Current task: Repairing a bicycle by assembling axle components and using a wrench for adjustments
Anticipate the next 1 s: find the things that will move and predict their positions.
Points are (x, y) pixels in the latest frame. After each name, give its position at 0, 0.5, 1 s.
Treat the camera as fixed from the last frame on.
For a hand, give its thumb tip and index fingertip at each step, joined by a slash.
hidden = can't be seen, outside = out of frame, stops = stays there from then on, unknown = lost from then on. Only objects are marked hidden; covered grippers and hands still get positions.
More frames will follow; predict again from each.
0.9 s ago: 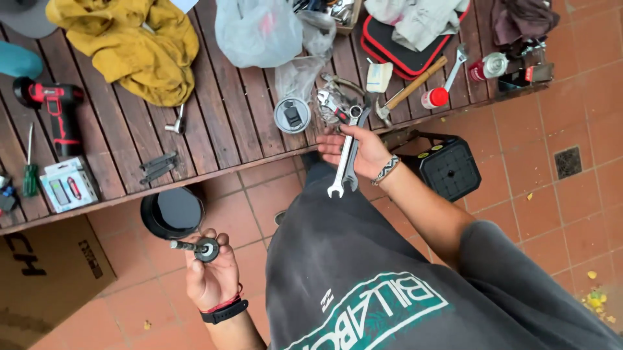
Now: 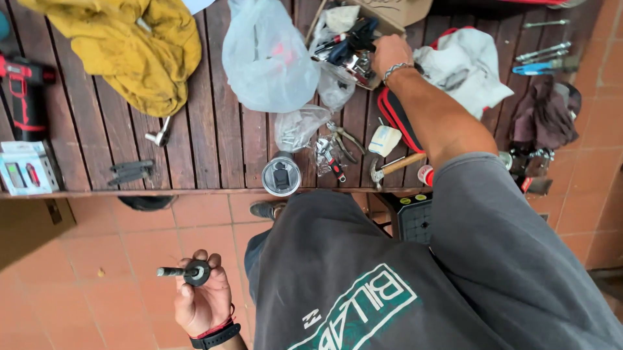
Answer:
axle bolt with round black spacer: (188, 272) (192, 272) (201, 278)
left hand: (187, 287)/(186, 265) (193, 287)/(189, 266) (204, 294)/(201, 271)

